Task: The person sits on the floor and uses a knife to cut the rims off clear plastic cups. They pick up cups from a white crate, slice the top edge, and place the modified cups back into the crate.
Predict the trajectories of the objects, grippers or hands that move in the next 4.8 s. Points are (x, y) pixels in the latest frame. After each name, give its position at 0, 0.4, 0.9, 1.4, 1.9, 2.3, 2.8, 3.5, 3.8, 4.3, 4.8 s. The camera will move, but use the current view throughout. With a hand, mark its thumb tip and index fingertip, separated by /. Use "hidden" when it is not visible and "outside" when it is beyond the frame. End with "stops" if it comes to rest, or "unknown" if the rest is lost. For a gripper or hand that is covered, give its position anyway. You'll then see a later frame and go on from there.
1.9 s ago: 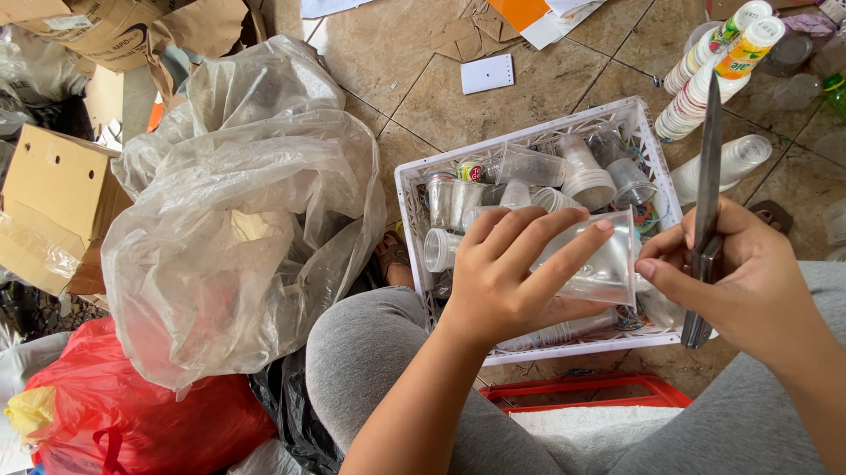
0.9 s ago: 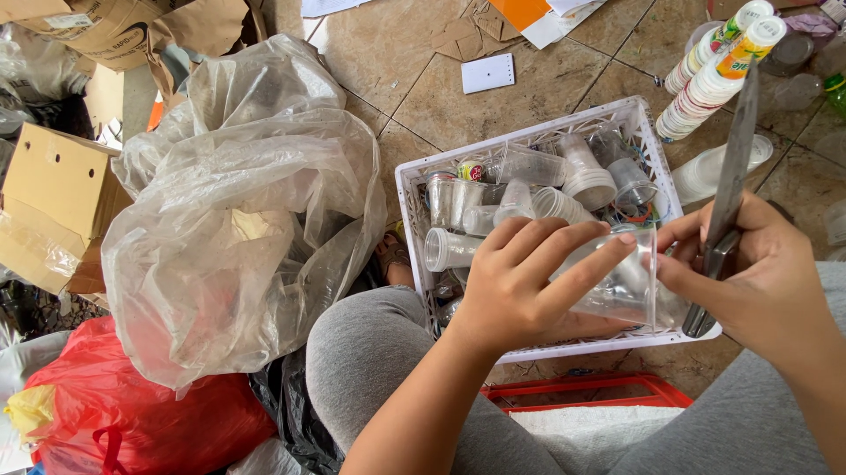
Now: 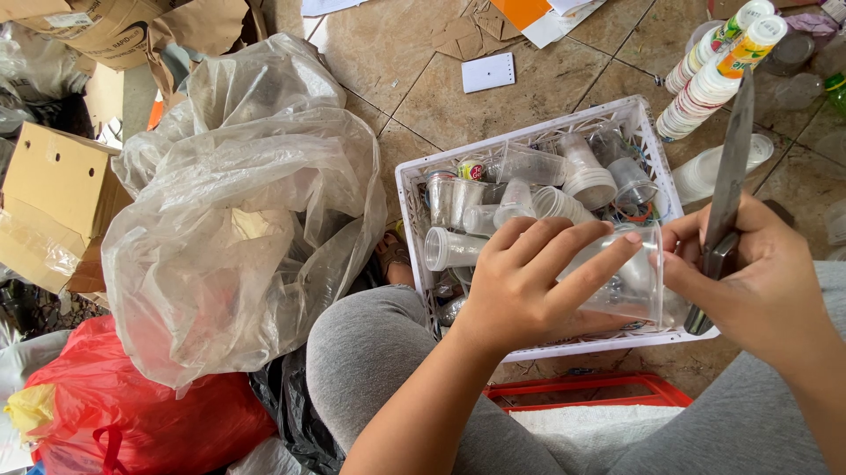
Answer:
clear plastic cup: (608, 274) (602, 269) (608, 275) (601, 271) (601, 270) (601, 269) (550, 251) (611, 299) (613, 324) (606, 335) (601, 253)
kitchen knife with dark handle: (724, 211) (746, 199) (750, 196) (746, 201) (743, 202) (741, 202) (665, 240) (718, 227) (708, 249) (676, 249) (715, 216)
left hand: (647, 298)/(632, 233) (642, 294)/(622, 227) (652, 306)/(629, 229) (644, 307)/(613, 215) (640, 309)/(604, 218) (640, 309)/(604, 218) (587, 293)/(556, 203) (624, 352)/(631, 260) (618, 360)/(626, 295) (604, 332)/(607, 326) (581, 258)/(566, 211)
right hand: (667, 273)/(691, 244) (673, 258)/(719, 234) (673, 257)/(722, 235) (674, 265)/(717, 234) (666, 269)/(708, 243) (677, 265)/(709, 240) (695, 240)/(682, 287) (663, 297)/(666, 245) (656, 298)/(661, 268) (651, 321)/(645, 269) (679, 271)/(690, 236)

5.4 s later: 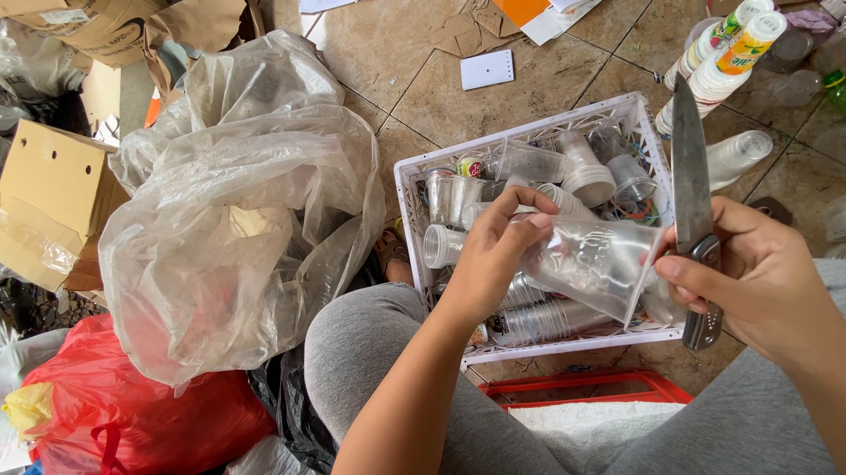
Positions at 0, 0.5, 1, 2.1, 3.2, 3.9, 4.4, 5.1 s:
clear plastic cup: (591, 260) (555, 258) (580, 236) (486, 231) (512, 218) stops
kitchen knife with dark handle: (694, 218) (691, 208) (730, 218) (609, 281) (641, 276) (638, 277) stops
left hand: (538, 224)/(552, 213) (502, 257)/(518, 207) (519, 220)/(536, 198) (445, 215)/(482, 188) (485, 216)/(467, 185) (500, 212)/(469, 186) (498, 219)/(475, 189) (492, 221)/(476, 192)
right hand: (667, 273)/(670, 240) (643, 256)/(634, 235) (678, 251)/(689, 232) (621, 297)/(616, 281) (651, 287)/(639, 289) (648, 286)/(637, 288) (645, 286)/(630, 290) (641, 290)/(625, 291)

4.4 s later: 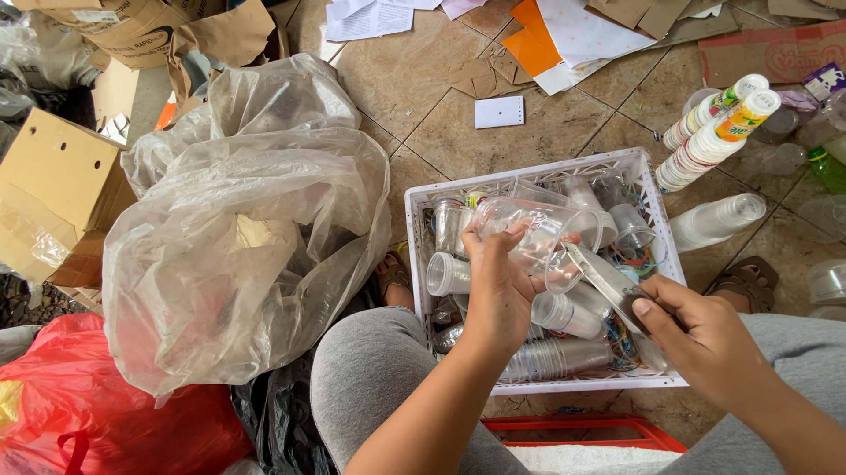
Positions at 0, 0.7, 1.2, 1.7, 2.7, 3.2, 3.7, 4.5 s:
clear plastic cup: (534, 236) (529, 235) (532, 235) (571, 251) (608, 284) (545, 232) (550, 234) (556, 236)
kitchen knife with dark handle: (632, 300) (629, 301) (627, 301) (698, 269) (718, 270) (650, 301) (642, 316) (646, 315)
left hand: (516, 233)/(490, 207) (509, 235)/(491, 210) (508, 234)/(499, 216) (539, 231)/(547, 228) (581, 255)/(582, 250) (525, 240)/(530, 205) (530, 246)/(532, 214) (541, 248)/(540, 217)
right hand: (642, 310)/(627, 314) (638, 314)/(622, 316) (635, 312)/(619, 316) (673, 291)/(661, 272) (671, 304)/(677, 282) (649, 284)/(639, 303) (636, 294)/(626, 312) (639, 290)/(630, 310)

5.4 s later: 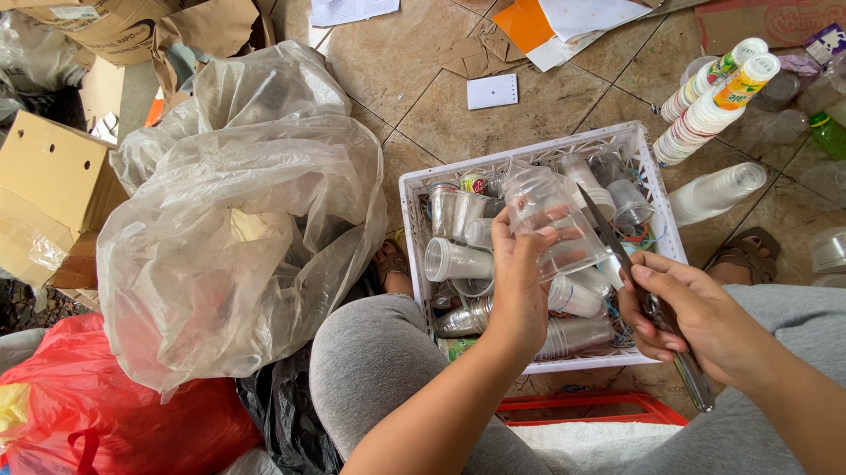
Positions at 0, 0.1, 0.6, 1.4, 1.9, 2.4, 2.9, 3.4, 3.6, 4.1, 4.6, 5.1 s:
left hand: (544, 236)/(532, 202) (556, 240)/(538, 204) (558, 240)/(529, 203) (562, 233)/(522, 197) (569, 232)/(520, 198) (577, 235)/(514, 204) (576, 232)/(509, 203) (573, 229)/(509, 201) (574, 230)/(508, 203) stops

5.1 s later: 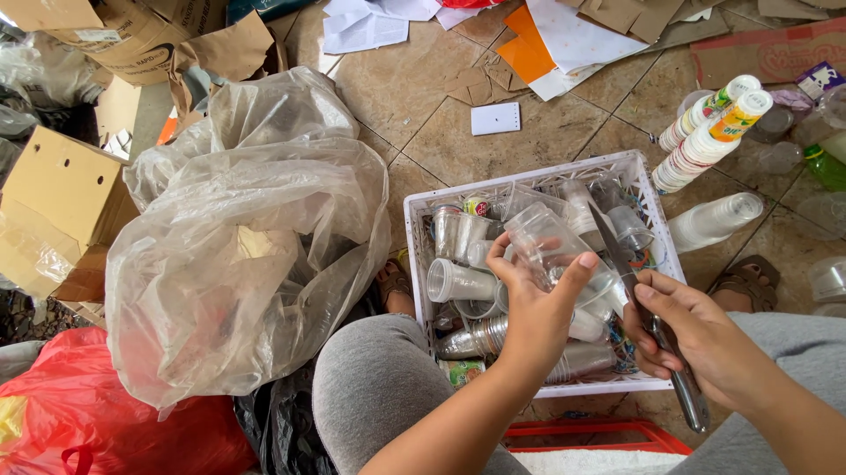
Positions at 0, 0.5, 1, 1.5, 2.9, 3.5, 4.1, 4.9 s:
clear plastic cup: (554, 255) (564, 248) (564, 254) (563, 251) (562, 255) (559, 254) (556, 251) (544, 215)
kitchen knife with dark handle: (645, 311) (657, 320) (648, 318) (648, 320) (650, 319) (655, 322) (650, 319) (660, 284)
left hand: (585, 262)/(515, 233) (580, 263)/(515, 228) (564, 258)/(524, 226) (563, 256)/(517, 224) (563, 261)/(521, 233) (564, 256)/(515, 229) (566, 253)/(513, 224) (566, 205)/(501, 197)
right hand: (642, 289)/(628, 304) (651, 285)/(638, 304) (642, 292)/(630, 309) (640, 291)/(631, 310) (644, 287)/(635, 310) (648, 282)/(639, 313) (644, 286)/(635, 310) (653, 253)/(635, 257)

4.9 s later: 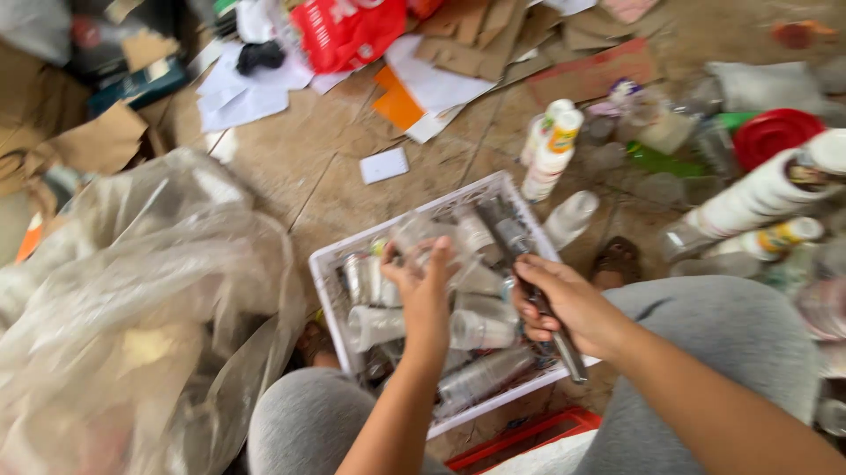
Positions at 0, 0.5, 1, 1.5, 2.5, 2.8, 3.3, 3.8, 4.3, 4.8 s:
clear plastic cup: (431, 251) (439, 264) (460, 259) (463, 267) (452, 267) (456, 267) (464, 272) stops
kitchen knife with dark handle: (533, 288) (520, 277) (552, 267) (554, 272) (536, 268) (540, 259) stops
left hand: (444, 239)/(395, 242) (451, 254)/(399, 248) (472, 253)/(423, 244) (480, 258)/(425, 243) (464, 259)/(416, 246) (452, 265)/(433, 257) (457, 268)/(447, 260) stops
right hand: (521, 263)/(510, 270) (486, 285)/(495, 265) (519, 271)/(528, 256) (521, 275)/(534, 260) (504, 282)/(525, 265) (514, 272)/(534, 266) (512, 268)/(530, 259) stops

